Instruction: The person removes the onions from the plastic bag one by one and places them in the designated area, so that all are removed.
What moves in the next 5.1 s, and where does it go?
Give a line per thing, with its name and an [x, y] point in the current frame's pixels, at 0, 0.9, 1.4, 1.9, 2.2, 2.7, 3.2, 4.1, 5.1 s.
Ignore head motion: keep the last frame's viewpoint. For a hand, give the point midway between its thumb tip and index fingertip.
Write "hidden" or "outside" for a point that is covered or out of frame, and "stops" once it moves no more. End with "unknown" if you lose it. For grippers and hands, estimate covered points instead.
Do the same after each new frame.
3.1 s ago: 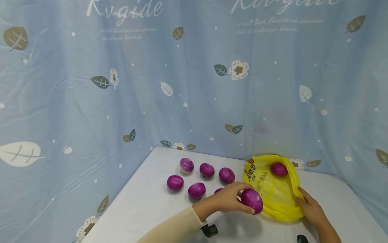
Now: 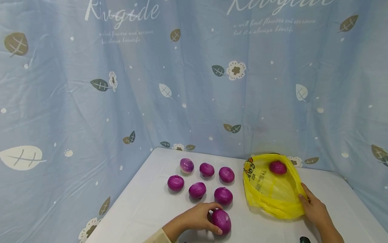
purple onion: [278, 167] [278, 167] [278, 167] [278, 167] [278, 167] [278, 167] [278, 167] [276, 170] [287, 178]
yellow plastic bag: [274, 187] [274, 187] [274, 187] [275, 187] [274, 188] [278, 194] [278, 195] [279, 196] [280, 198]
left hand: [221, 224] [221, 221] [238, 205] [255, 187] [262, 181] [269, 182] [271, 177] [273, 176] [290, 186]

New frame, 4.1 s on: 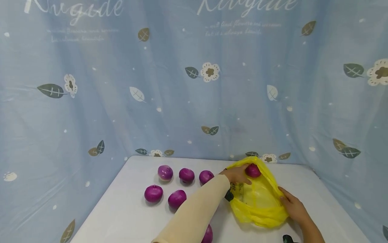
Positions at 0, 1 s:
purple onion: [253, 171] [264, 178]
left hand: [252, 175] [267, 183]

